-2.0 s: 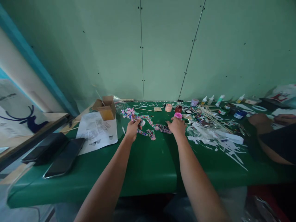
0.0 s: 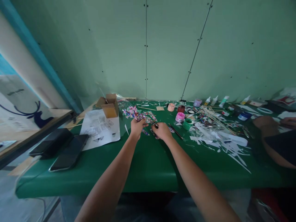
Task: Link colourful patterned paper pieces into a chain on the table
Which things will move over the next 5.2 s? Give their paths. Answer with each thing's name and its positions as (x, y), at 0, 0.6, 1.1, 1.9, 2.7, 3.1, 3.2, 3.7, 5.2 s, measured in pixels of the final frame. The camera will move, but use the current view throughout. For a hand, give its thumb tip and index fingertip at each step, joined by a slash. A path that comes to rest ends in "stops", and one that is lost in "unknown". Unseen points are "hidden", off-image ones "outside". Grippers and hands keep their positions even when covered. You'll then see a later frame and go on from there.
metal pliers: (154, 125) (154, 124) (154, 124) (154, 124) (154, 122) (162, 117) (161, 118) (161, 119) (167, 116)
wide patterned paper piece with white back: (145, 132) (145, 132) (145, 132) (145, 132) (145, 132) (145, 132) (145, 132) (149, 132) (147, 124)
left hand: (147, 118)/(144, 118) (147, 117)/(145, 118) (147, 118)/(145, 119) (148, 117)/(146, 117) (149, 119)/(148, 121) (149, 117)/(147, 120) (150, 118)/(148, 121) (153, 120)/(152, 123) (142, 125)/(134, 116)
right hand: (152, 126)/(154, 131) (153, 127)/(154, 131) (154, 127)/(155, 132) (154, 126)/(156, 131) (155, 125)/(157, 127) (157, 120)/(155, 119) (155, 120)/(154, 121) (154, 121)/(155, 125) (165, 120)/(164, 121)

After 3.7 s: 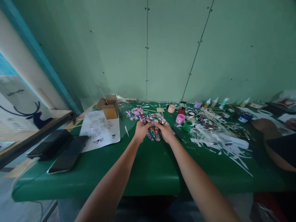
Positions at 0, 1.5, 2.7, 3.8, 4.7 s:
metal pliers: (162, 121) (167, 117) (161, 122) (171, 118) (162, 118)
wide patterned paper piece with white back: (150, 134) (147, 125) (148, 118) (159, 127) (153, 118)
patterned paper piece with pink rounded end: (157, 136) (157, 136) (150, 128) (150, 140) (150, 140)
left hand: (153, 122)/(152, 124) (142, 126)/(134, 118) (152, 119)/(149, 118) (158, 128)/(158, 125) (156, 121)/(154, 124)
right hand: (154, 122)/(156, 126) (166, 122)/(164, 122) (159, 123)/(160, 128) (171, 120)/(171, 121) (158, 120)/(159, 125)

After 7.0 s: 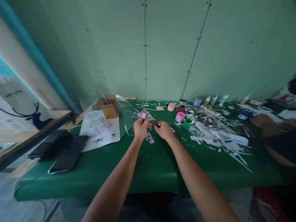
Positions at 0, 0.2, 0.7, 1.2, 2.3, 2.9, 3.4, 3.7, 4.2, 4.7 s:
metal pliers: (155, 123) (155, 123) (155, 122) (155, 123) (161, 118) (162, 117) (162, 118) (164, 117) (160, 119) (158, 122)
wide patterned paper piece with white back: (145, 115) (145, 115) (145, 115) (146, 116) (148, 116) (150, 116) (152, 122) (154, 125) stops
left hand: (148, 119)/(149, 122) (148, 120)/(149, 123) (148, 119)/(149, 122) (149, 120)/(150, 123) (154, 119)/(154, 126) (154, 120)/(154, 127) (150, 119)/(153, 119) (154, 120)/(152, 121) (156, 123)/(154, 119) (155, 124)/(155, 123)
right hand: (154, 126)/(155, 129) (154, 126)/(155, 129) (155, 125)/(155, 129) (155, 125)/(157, 128) (155, 121)/(154, 123) (155, 120)/(156, 120) (157, 122)/(157, 121) (161, 120)/(158, 117) (157, 121)/(157, 121) (157, 123)/(157, 125)

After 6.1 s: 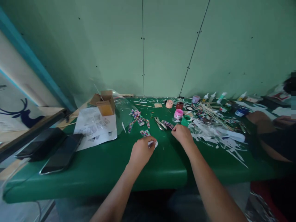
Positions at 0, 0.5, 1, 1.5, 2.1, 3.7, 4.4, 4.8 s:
slim red craft knife: (171, 128) (161, 148) (158, 153) (157, 151) (164, 144) hidden (159, 155) (174, 145)
wide patterned paper piece with white back: (154, 144) (149, 148) (149, 149) (149, 148) (149, 149) (162, 143) stops
patterned paper piece with pink rounded end: (145, 133) (145, 133) (145, 133) (145, 133) (145, 133) (151, 144) (147, 157) (148, 163)
left hand: (154, 142)/(156, 142) (153, 162)/(154, 152) (152, 163)/(155, 153) (153, 163)/(155, 153) (152, 162)/(154, 154) (149, 144)/(150, 146) (147, 165)/(145, 148) (146, 172)/(150, 163)
right hand: (175, 131)/(174, 131) (167, 153)/(162, 147) (163, 156)/(158, 149) (163, 155)/(159, 147) (169, 148)/(167, 142) unknown

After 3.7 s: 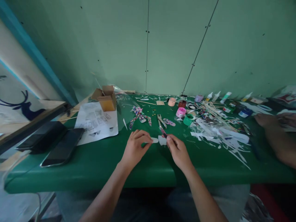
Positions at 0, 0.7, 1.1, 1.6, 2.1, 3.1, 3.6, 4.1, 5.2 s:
colourful patterned paper figure chain: (138, 113) (138, 113) (138, 113) (138, 113) (138, 112) (128, 101) (125, 108) (124, 107) (128, 107)
slim red craft knife: hidden (163, 153) (177, 143) (176, 138) (186, 141) stops
wide patterned paper piece with white back: (162, 141) (162, 141) (162, 141) (162, 141) (164, 140) (165, 139) (165, 139) (165, 139) (165, 126)
patterned paper piece with pink rounded end: (153, 141) (148, 154) (149, 160) (149, 142) (145, 136) stops
left hand: (151, 141)/(151, 143) (148, 162)/(146, 145) (146, 169)/(151, 160) (145, 145)/(148, 141) (145, 117)/(135, 113) (132, 109)/(129, 108) (137, 110)/(134, 110) (137, 110)/(135, 111) (141, 112)/(138, 115)

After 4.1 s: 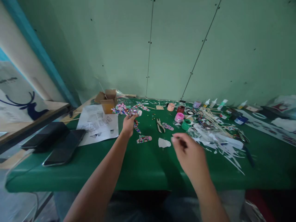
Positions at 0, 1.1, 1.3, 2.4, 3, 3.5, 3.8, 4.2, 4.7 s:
wide patterned paper piece with white back: (164, 143) (163, 130) (150, 124) (147, 120) (148, 118) (149, 118) (149, 118) (150, 119) (154, 117)
left hand: (138, 114)/(136, 115) (141, 116)/(138, 118) (142, 117)/(139, 119) (141, 116)/(140, 118) (144, 118)/(142, 119) stops

